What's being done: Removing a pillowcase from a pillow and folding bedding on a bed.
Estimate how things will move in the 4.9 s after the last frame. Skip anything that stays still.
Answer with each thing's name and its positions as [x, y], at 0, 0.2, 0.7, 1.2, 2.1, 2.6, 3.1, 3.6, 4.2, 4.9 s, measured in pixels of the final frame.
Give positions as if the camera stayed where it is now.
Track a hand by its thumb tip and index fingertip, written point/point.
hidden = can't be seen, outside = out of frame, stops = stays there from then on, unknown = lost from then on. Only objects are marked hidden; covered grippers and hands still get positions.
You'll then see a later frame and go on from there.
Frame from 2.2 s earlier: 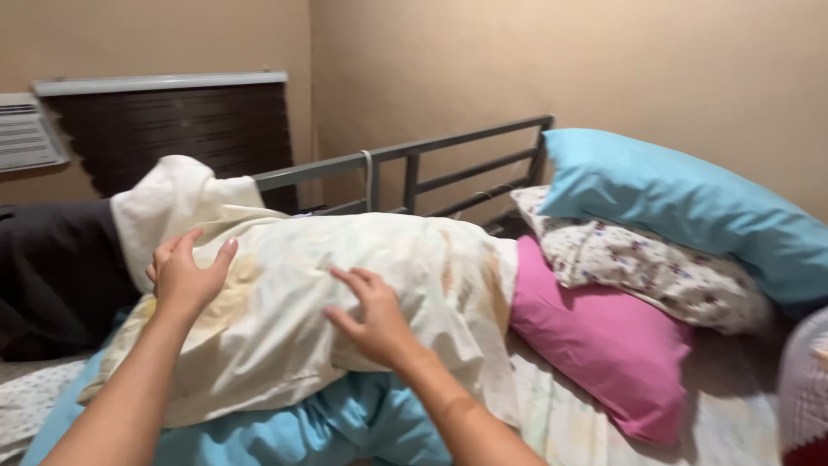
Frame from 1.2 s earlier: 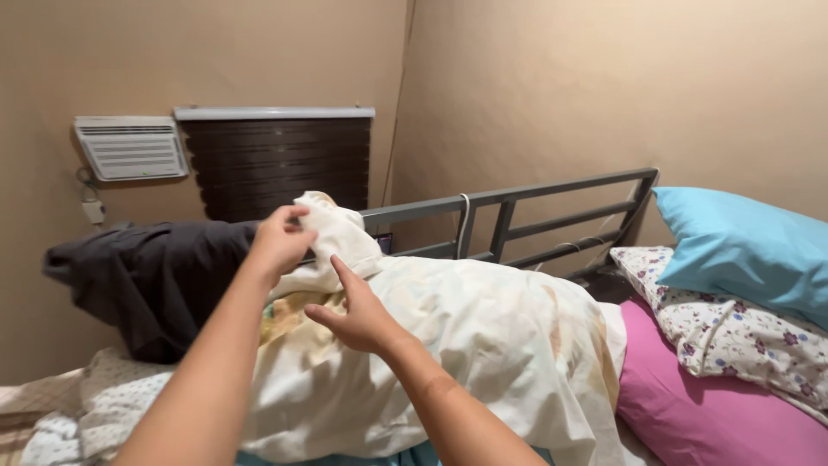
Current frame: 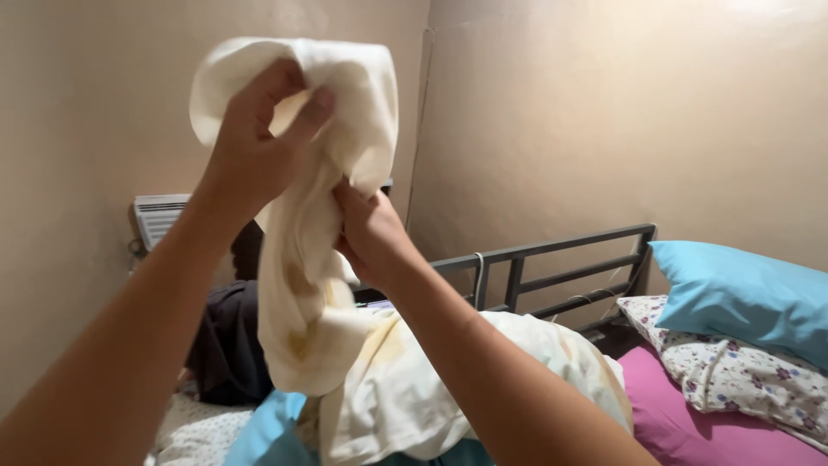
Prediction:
cream cloth with yellow patches: [310, 201] [273, 251] [245, 380] [281, 417] [279, 420] [268, 419] [267, 424] [260, 449] [229, 453] hidden
left hand: [326, 95]/[332, 84] [319, 227]/[284, 110] [260, 293]/[265, 252] [329, 454]/[311, 405] [292, 434]/[284, 420] [271, 421]/[247, 419] [280, 429]/[254, 418] [286, 439]/[255, 423] [350, 415]/[303, 375] outside/[818, 401]
right hand: [338, 176]/[317, 176] [329, 147]/[304, 149] [276, 322]/[335, 312] outside/[314, 422] [302, 458]/[295, 419] [299, 451]/[297, 421] [307, 451]/[298, 419] [303, 456]/[302, 433] [484, 426]/[467, 409] outside

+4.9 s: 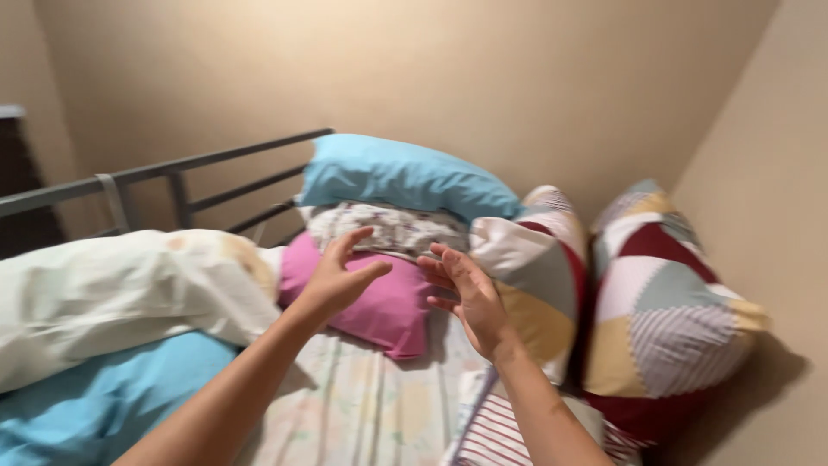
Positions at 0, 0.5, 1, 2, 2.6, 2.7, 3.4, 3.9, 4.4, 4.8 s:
gray pillow in patchwork pillowcase: [533, 285] [535, 284] [543, 283] [543, 264] [527, 246] [529, 246] [521, 257] [543, 272] [552, 279] [553, 278]
left hand: [385, 267]/[371, 230] [534, 260]/[530, 234] [571, 231]/[562, 214] [556, 302]/[543, 297] [529, 250]/[525, 245] [540, 261]/[533, 253] [548, 284]/[535, 276] [565, 310]/[558, 299] [593, 261]/[570, 257] [607, 234]/[618, 184]
right hand: [456, 255]/[430, 249] [578, 258]/[562, 256] [571, 242]/[576, 219] [575, 313]/[567, 307] [528, 352]/[529, 350] [527, 352]/[528, 352] [562, 266]/[562, 268] [608, 194]/[638, 171] [644, 198]/[645, 191] [638, 201]/[641, 197]

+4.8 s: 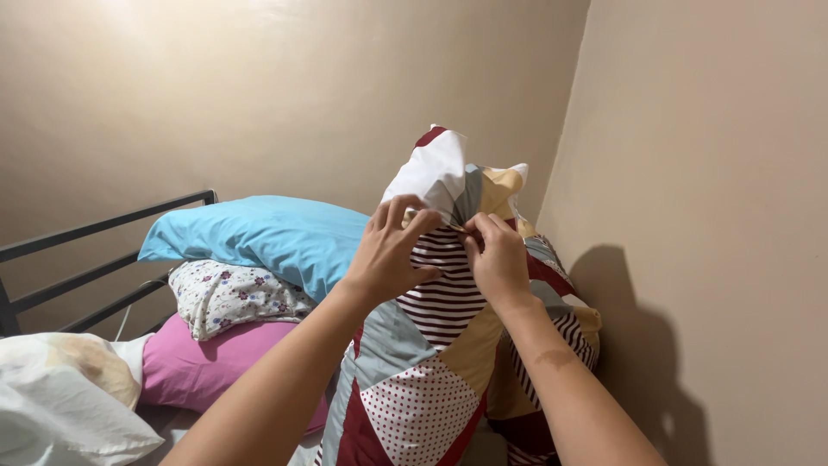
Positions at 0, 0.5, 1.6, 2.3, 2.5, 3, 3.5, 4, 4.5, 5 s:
gray pillow in patchwork pillowcase: [424, 324] [421, 328] [415, 328] [416, 330] [418, 326] [402, 320] [375, 316] [401, 311] [419, 307] [460, 314]
left hand: [437, 275]/[437, 221] [426, 273]/[437, 184] [412, 261]/[426, 222] [411, 265]/[436, 233] [434, 285]/[442, 231] [396, 252]/[426, 175] [340, 226]/[342, 206] [375, 274]/[376, 213] [389, 261]/[387, 249] [463, 235]/[459, 226]
right hand: [465, 236]/[467, 232] [453, 253]/[464, 245] [436, 270]/[448, 258] [451, 274]/[453, 264] [455, 229]/[459, 209] [447, 249]/[436, 229] [385, 271]/[393, 235] [415, 268]/[419, 239] [416, 266]/[431, 241] [484, 221]/[521, 194]

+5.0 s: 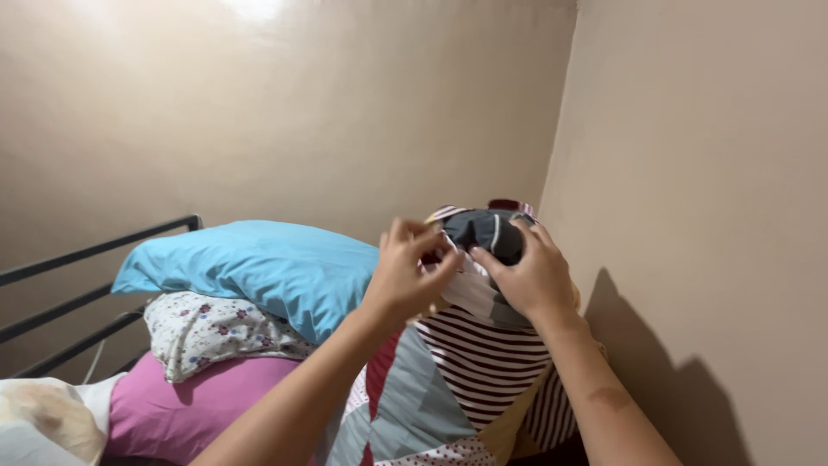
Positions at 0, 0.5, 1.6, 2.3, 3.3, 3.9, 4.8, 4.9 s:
gray pillow in patchwork pillowcase: [453, 352] [459, 362] [440, 346] [385, 333] [375, 367] [373, 362] [405, 362] [407, 360]
left hand: [455, 269]/[450, 259] [411, 280]/[424, 249] [457, 257]/[445, 220] [472, 247]/[415, 197] [447, 257]/[437, 244] [440, 241]/[422, 219] [402, 350]/[362, 278] [408, 348]/[367, 272]
right hand: [476, 252]/[513, 223] [503, 255]/[514, 249] [521, 268]/[506, 235] [475, 266]/[466, 251] [486, 303]/[478, 279] [422, 366]/[407, 323] [471, 323]/[469, 309] [472, 336]/[473, 314]

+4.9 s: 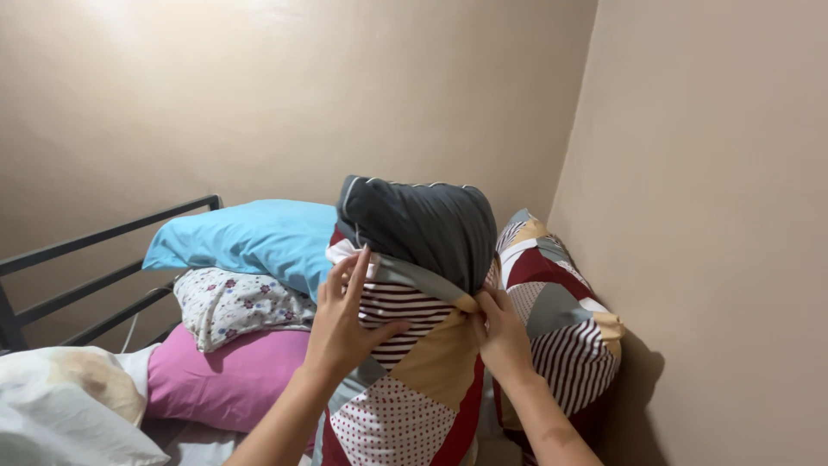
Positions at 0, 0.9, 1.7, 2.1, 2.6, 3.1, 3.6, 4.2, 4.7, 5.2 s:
gray pillow in patchwork pillowcase: [408, 337] [448, 336] [457, 334] [465, 335] [457, 331] [419, 314] [425, 341] [436, 357] [434, 354] [396, 386]
left hand: [408, 324]/[365, 248] [448, 301]/[439, 234] [456, 316]/[435, 299] [484, 316]/[464, 309] [415, 279]/[437, 254] [415, 269]/[415, 243] [450, 334]/[434, 321] [456, 369]/[449, 377] [389, 333]/[373, 282] [355, 346]/[333, 358]
right hand: [474, 313]/[476, 292] [460, 296]/[456, 252] [466, 272]/[464, 245] [462, 244]/[494, 197] [475, 216]/[488, 225] [505, 226]/[503, 231] [518, 282]/[521, 263] [405, 277]/[416, 288] [421, 278]/[440, 299] [400, 339]/[413, 329]

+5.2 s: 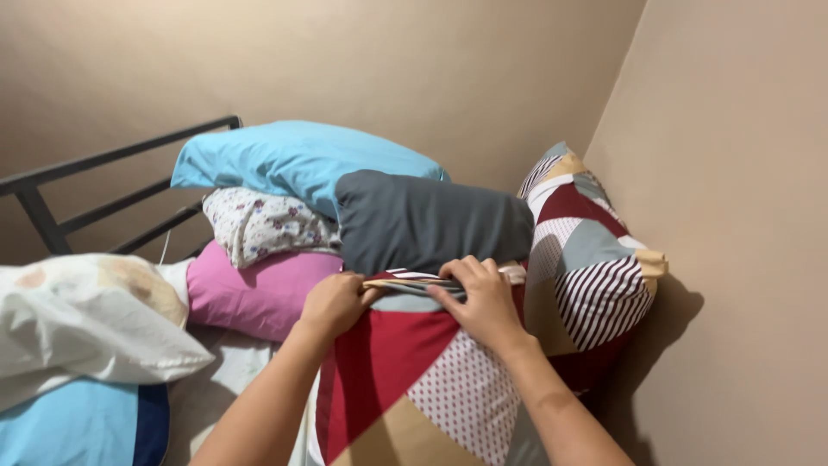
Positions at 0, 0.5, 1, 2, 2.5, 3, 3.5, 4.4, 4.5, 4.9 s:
gray pillow in patchwork pillowcase: [424, 330] [426, 359] [416, 350] [288, 441] [263, 451] [283, 463] [301, 458] [437, 422] [435, 423] [437, 412]
left hand: [384, 288]/[361, 298] [391, 331]/[356, 304] [360, 282]/[353, 281] [277, 377]/[271, 332] [230, 424]/[227, 358] [246, 416]/[247, 407] [266, 397]/[253, 365] [381, 351]/[384, 352] [364, 372]/[371, 370] [346, 362]/[340, 358]
right hand: [433, 285]/[446, 276] [426, 312]/[437, 283] [437, 268]/[444, 258] [329, 369]/[342, 339] [244, 426]/[272, 358] [289, 417]/[281, 399] [409, 396]/[400, 364] [368, 320]/[370, 311] [364, 356]/[369, 346] [439, 334]/[440, 285]

